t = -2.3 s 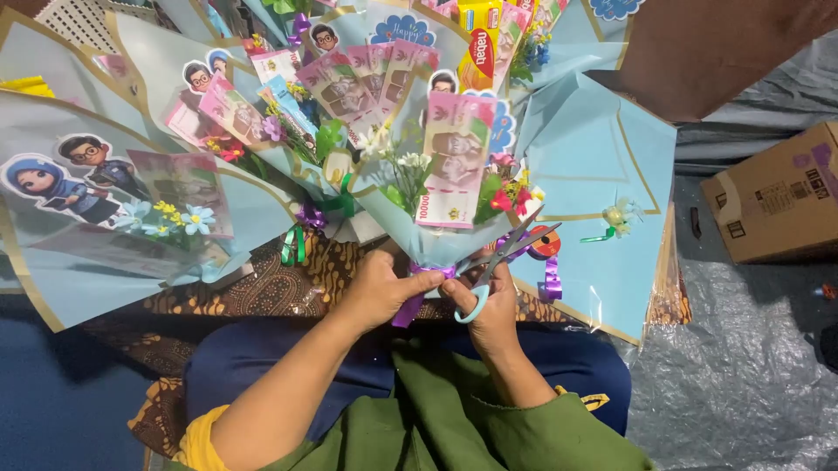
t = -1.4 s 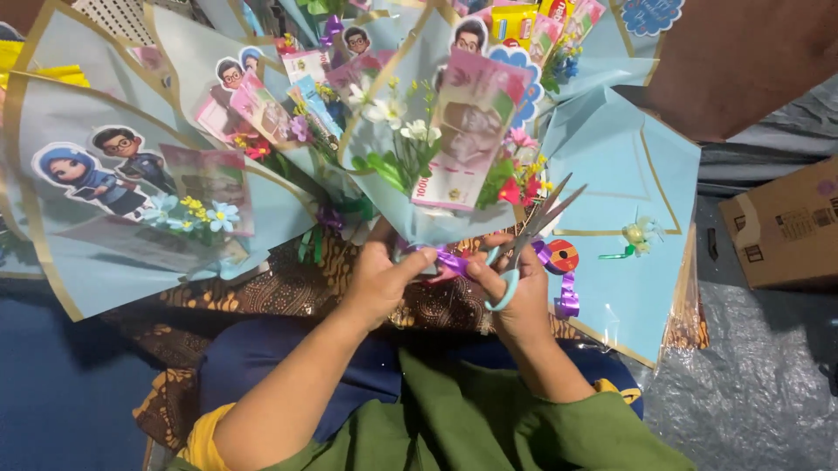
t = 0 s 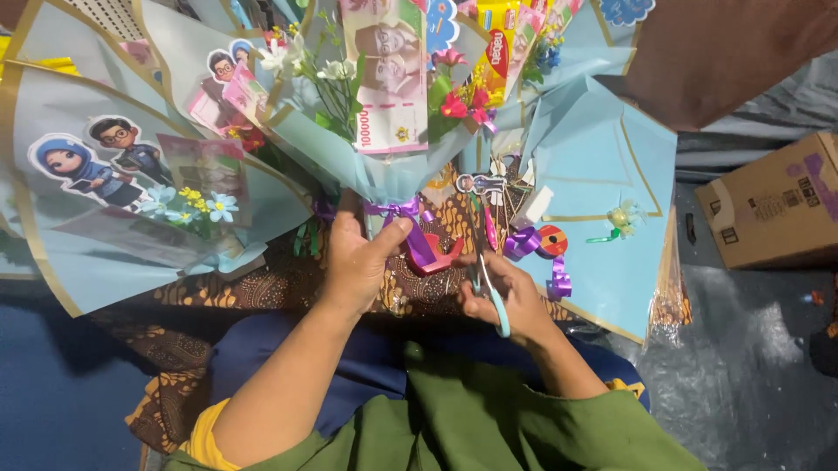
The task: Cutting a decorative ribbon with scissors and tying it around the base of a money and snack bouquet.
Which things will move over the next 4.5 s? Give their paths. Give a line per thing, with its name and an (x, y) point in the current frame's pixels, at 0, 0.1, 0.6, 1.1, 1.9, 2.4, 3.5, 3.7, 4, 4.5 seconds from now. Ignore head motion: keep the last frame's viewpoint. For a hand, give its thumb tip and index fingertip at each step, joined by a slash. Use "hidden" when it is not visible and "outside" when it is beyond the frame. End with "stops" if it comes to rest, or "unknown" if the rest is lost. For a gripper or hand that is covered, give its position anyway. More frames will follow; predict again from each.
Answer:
money bouquet in blue wrap with purple ribbon: (386, 105) (377, 101) (372, 122) (426, 157) (408, 148) (337, 112) (370, 120) (368, 122) stops
scissors with light blue handles: (484, 275) (482, 296) (494, 267) (548, 258) (499, 263) (440, 299) (441, 308) stops
left hand: (420, 218)/(389, 202) (421, 211)/(392, 196) (417, 232)/(396, 217) (453, 272)/(447, 265) (456, 264)/(453, 262) (393, 220)/(385, 198) (408, 234)/(398, 224) (412, 223)/(405, 209) (414, 242)/(399, 198) (411, 245)/(399, 198)
right hand: (459, 310)/(462, 260) (459, 324)/(458, 278) (449, 290)/(466, 254) (480, 272)/(520, 240) (448, 284)/(473, 259) (423, 345)/(422, 298) (425, 345)/(426, 306) stops

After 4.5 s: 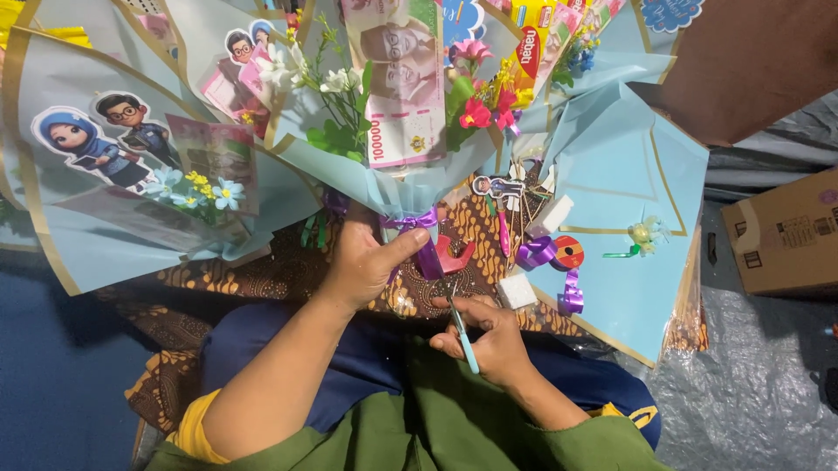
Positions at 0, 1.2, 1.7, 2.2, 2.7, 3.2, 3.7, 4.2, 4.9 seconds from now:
money bouquet in blue wrap with purple ribbon: (397, 118) (393, 121) (399, 124) (398, 123) (408, 123) (412, 127) (396, 122) (348, 115) (374, 122)
scissors with light blue handles: (454, 309) (458, 306) (457, 306) (460, 301) (457, 292) (459, 295) (458, 305) stops
left hand: (430, 242)/(420, 193) (425, 237)/(425, 210) (430, 236)/(428, 215) (429, 244)/(426, 230) (436, 238)/(428, 247) (436, 240)/(432, 207) (431, 236)/(423, 221) (415, 206)/(401, 185) (419, 225)/(407, 198)
right hand: (430, 345)/(437, 306) (430, 332)/(442, 298) (431, 330)/(444, 297) (438, 323)/(452, 294) (441, 316)/(455, 291) (441, 319)/(454, 295) (432, 330)/(443, 299) (431, 345)/(436, 308) (432, 339)/(440, 303)

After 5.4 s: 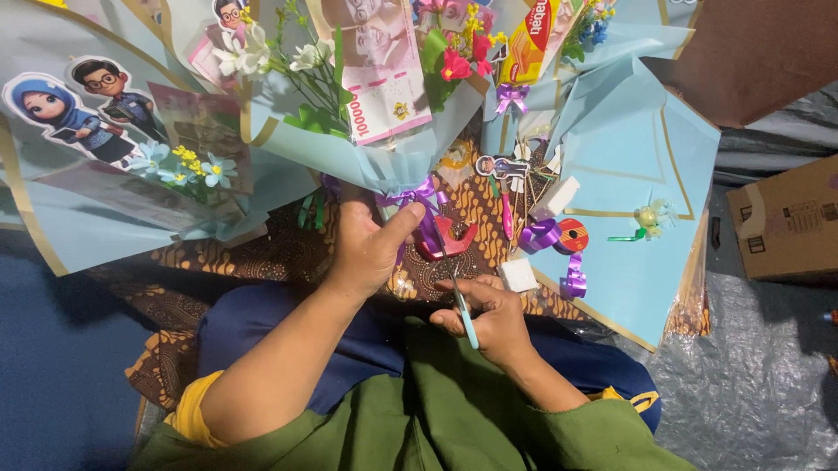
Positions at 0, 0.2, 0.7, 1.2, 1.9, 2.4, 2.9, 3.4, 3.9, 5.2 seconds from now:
money bouquet in blue wrap with purple ribbon: (380, 97) (385, 98) (386, 99) (394, 103) (398, 108) (404, 107) (349, 98) (352, 101) (360, 103) (373, 108)
left hand: (429, 209)/(418, 182) (431, 214)/(420, 188) (428, 209)/(418, 181) (435, 214)/(430, 196) (441, 218)/(438, 216) (439, 228)/(435, 223) (411, 209)/(404, 191) (421, 202)/(411, 201) (424, 208)/(416, 223) (426, 214)/(422, 190)

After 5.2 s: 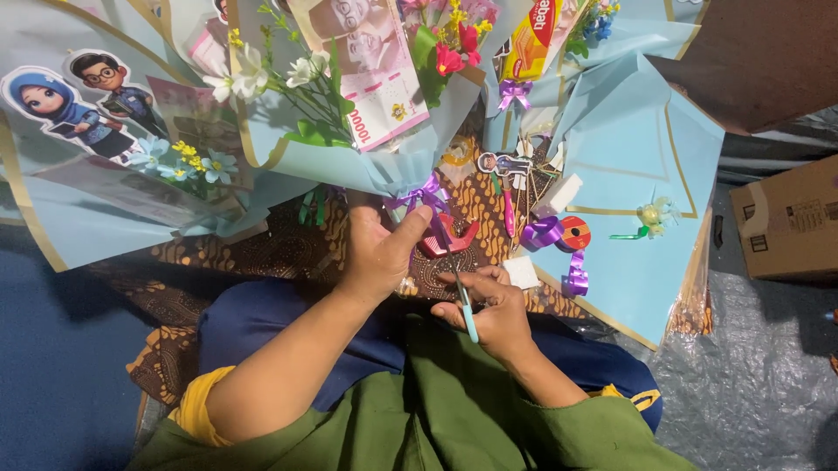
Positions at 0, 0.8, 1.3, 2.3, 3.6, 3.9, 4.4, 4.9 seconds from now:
money bouquet in blue wrap with purple ribbon: (376, 102) (380, 103) (394, 106) (338, 100) (357, 100) stops
left hand: (429, 210)/(425, 186) (432, 212)/(428, 187) (439, 223)/(432, 187) (415, 203)/(381, 184) (421, 209)/(414, 207) (423, 214)/(411, 193) (424, 213)/(415, 195) (427, 206)/(413, 209)

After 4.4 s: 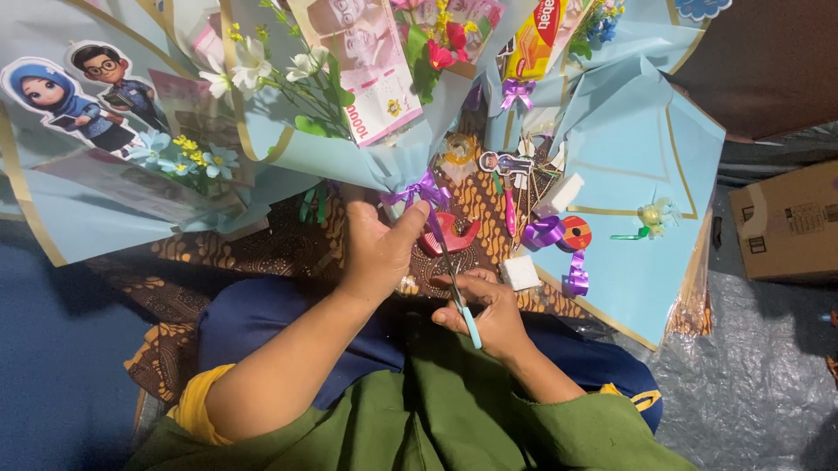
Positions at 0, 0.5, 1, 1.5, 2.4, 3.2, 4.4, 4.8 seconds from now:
money bouquet in blue wrap with purple ribbon: (368, 98) (369, 97) (380, 101) (384, 102) (392, 105) (382, 115) (339, 108) (335, 112)
left hand: (429, 212)/(420, 193) (432, 204)/(418, 207) (438, 209)/(427, 212) (440, 215)/(434, 212) (436, 217)/(433, 188) (432, 209)/(440, 227) (424, 215)/(414, 178) (418, 205)/(425, 211)
right hand: (432, 318)/(439, 285) (435, 312)/(445, 282) (431, 312)/(443, 280) (432, 311)/(444, 280) (436, 309)/(449, 280) (434, 309)/(445, 275) (435, 337)/(433, 298) (433, 331)/(437, 291)

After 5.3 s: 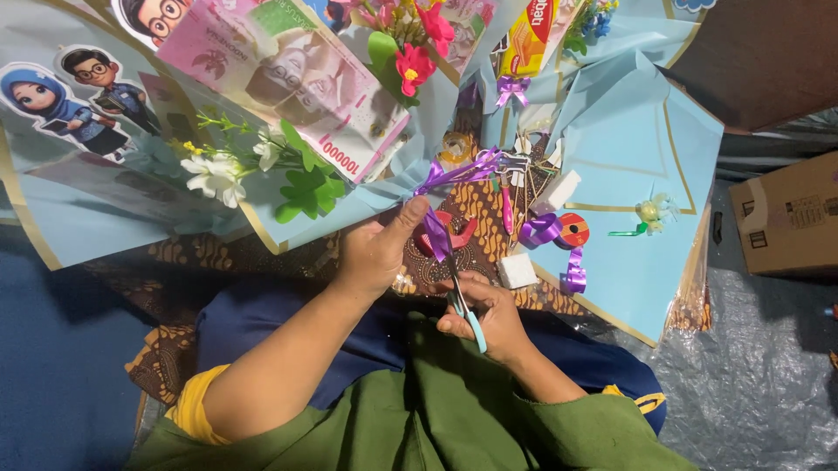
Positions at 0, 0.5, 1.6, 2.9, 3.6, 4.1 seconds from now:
left hand: (422, 196)/(426, 176) (419, 214)/(415, 179) (430, 195)/(430, 198) (439, 205)/(432, 181) (440, 212)/(434, 191) (434, 210)/(435, 190)

